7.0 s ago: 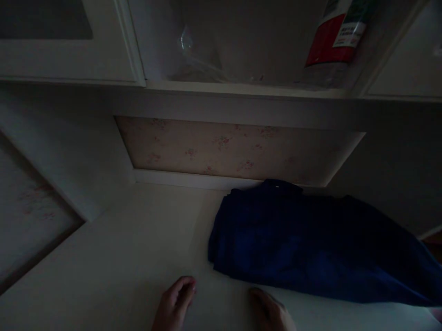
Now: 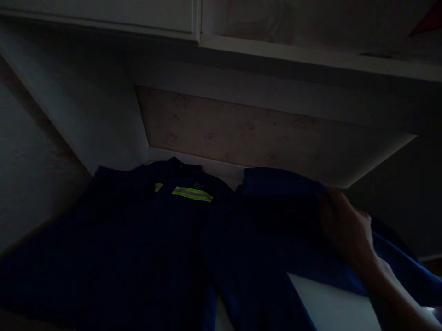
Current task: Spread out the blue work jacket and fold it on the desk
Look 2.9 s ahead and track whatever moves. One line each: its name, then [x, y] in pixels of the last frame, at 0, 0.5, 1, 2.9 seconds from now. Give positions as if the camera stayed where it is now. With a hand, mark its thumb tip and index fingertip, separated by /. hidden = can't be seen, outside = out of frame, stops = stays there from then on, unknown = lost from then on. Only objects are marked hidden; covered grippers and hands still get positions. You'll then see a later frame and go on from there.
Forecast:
plain blue work jacket: [304, 225] [269, 278] [260, 274] [151, 268]
right hand: [323, 198]/[317, 191] [232, 315]/[226, 277] [306, 252]/[319, 242] [175, 255]/[174, 242]

